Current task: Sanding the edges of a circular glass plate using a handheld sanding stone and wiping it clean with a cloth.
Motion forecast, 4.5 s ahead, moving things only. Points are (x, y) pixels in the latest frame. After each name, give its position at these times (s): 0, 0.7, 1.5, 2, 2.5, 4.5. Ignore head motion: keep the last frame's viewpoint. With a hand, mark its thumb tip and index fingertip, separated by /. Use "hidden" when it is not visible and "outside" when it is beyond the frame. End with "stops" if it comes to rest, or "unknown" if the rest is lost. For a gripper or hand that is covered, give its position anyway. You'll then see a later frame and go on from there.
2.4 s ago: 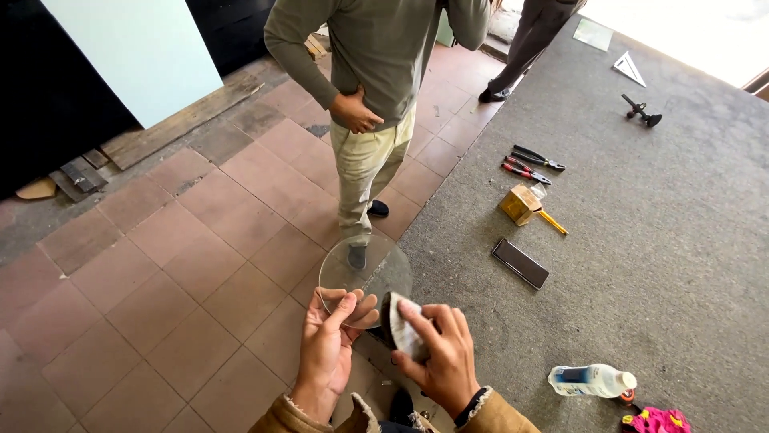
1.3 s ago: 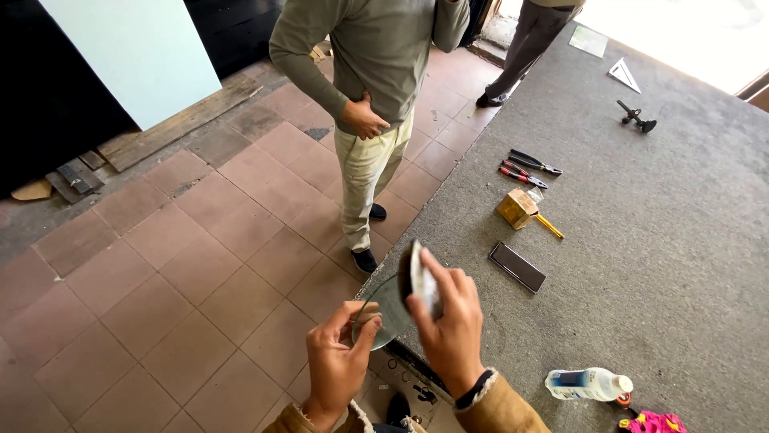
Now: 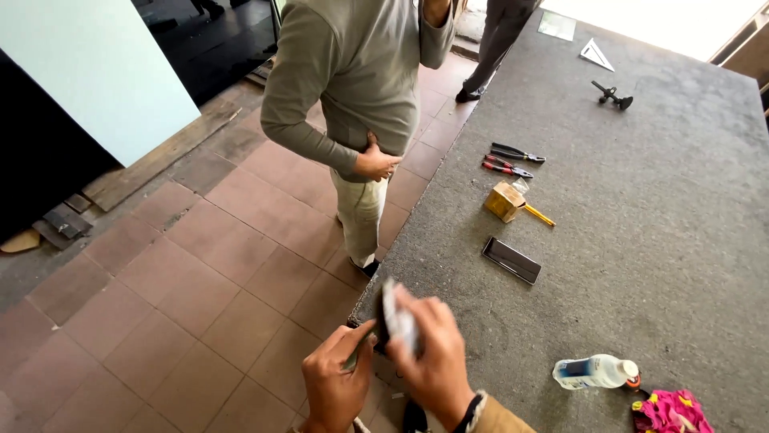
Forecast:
circular glass plate: (363, 343) (367, 318) (372, 331) (367, 317) (363, 305) (384, 324)
round sanding stone: (393, 318) (454, 298) (394, 314) (396, 305) (476, 308) (463, 335)
left hand: (365, 338)/(373, 331) (352, 329)/(343, 306) (384, 339)/(380, 317) unknown
right hand: (391, 335)/(396, 291) (461, 295)/(460, 269) (398, 321)/(406, 283) (402, 320)/(408, 280) (483, 305)/(482, 287) (458, 327)/(475, 283)

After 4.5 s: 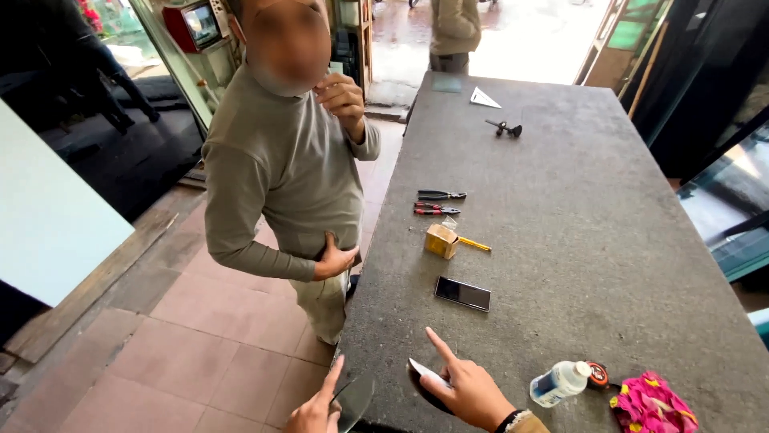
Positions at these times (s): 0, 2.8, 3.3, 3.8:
circular glass plate: (351, 401) hidden hidden (364, 390)

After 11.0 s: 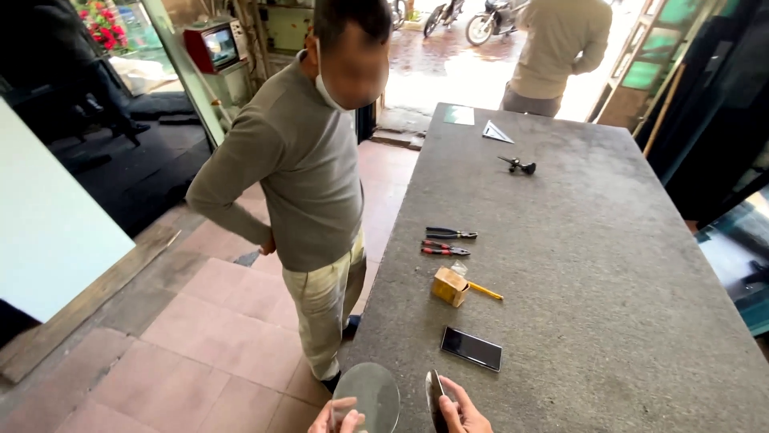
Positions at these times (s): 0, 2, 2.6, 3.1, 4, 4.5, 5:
circular glass plate: hidden (332, 414) (338, 427) (346, 429) (345, 432) (362, 427) hidden
round sanding stone: (436, 403) (391, 373) (373, 399) (382, 395) (364, 410) (386, 394) (432, 369)
right hand: (444, 396)/(439, 380) (399, 363)/(392, 348) (378, 401)/(377, 365) (384, 399)/(386, 365) (369, 421)/(373, 375) (382, 403)/(389, 367) (436, 367)/(433, 348)

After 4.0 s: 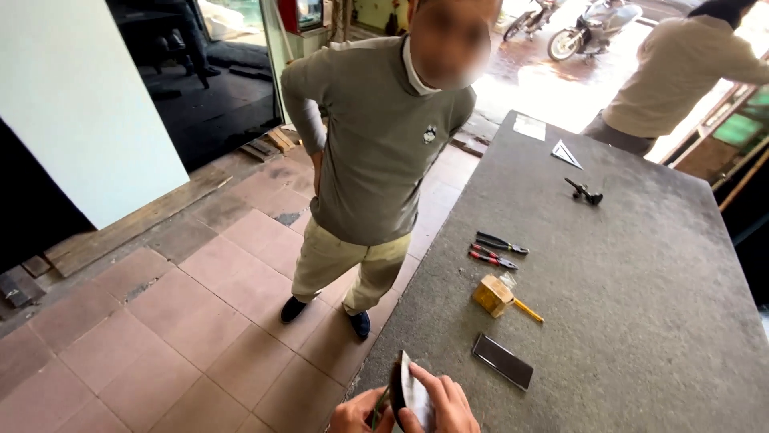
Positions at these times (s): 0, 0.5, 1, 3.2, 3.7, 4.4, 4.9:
circular glass plate: (382, 407) (394, 406) hidden (301, 396) (349, 408) (390, 422) (404, 402)
round sanding stone: (406, 391) (426, 382) (475, 371) (352, 358) (374, 371) (411, 402) (481, 389)
left hand: (398, 405)/(402, 393) (402, 412)/(408, 409) unknown
right hand: (410, 403)/(419, 360) (422, 389)/(434, 357) (480, 371)/(479, 352) (351, 365)/(357, 340) (373, 381)/(380, 352) (414, 410)/(424, 375) (485, 378)/(482, 364)

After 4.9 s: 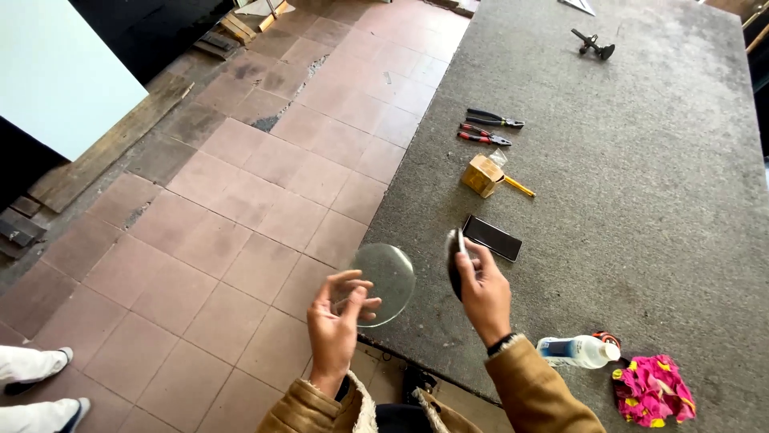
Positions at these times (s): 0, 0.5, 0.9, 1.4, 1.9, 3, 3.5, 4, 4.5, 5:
circular glass plate: (379, 285) (384, 296) (376, 294) (386, 286) (380, 280) (413, 285) (403, 293) (406, 292) (460, 295) (460, 299)
round sanding stone: (457, 265) (404, 269) (399, 273) (437, 266) (444, 262) (504, 318) (508, 351) (498, 348) (503, 302) (509, 285)
left hand: (362, 289)/(359, 275) (380, 296)/(376, 275) (383, 295)/(378, 276) (373, 296)/(370, 273) (365, 286)/(361, 265) (397, 284)/(403, 268) (402, 284)/(406, 281) (403, 298)/(406, 282) (451, 300)/(453, 285) (456, 305)/(461, 289)
right hand: (459, 255)/(459, 241) (401, 274)/(410, 248) (396, 276)/(404, 251) (440, 260)/(442, 248) (454, 263)/(447, 240) (519, 312)/(508, 297) (521, 347)/(514, 331) (509, 341)/(503, 328) (513, 306)/(518, 280) (512, 290)/(518, 264)

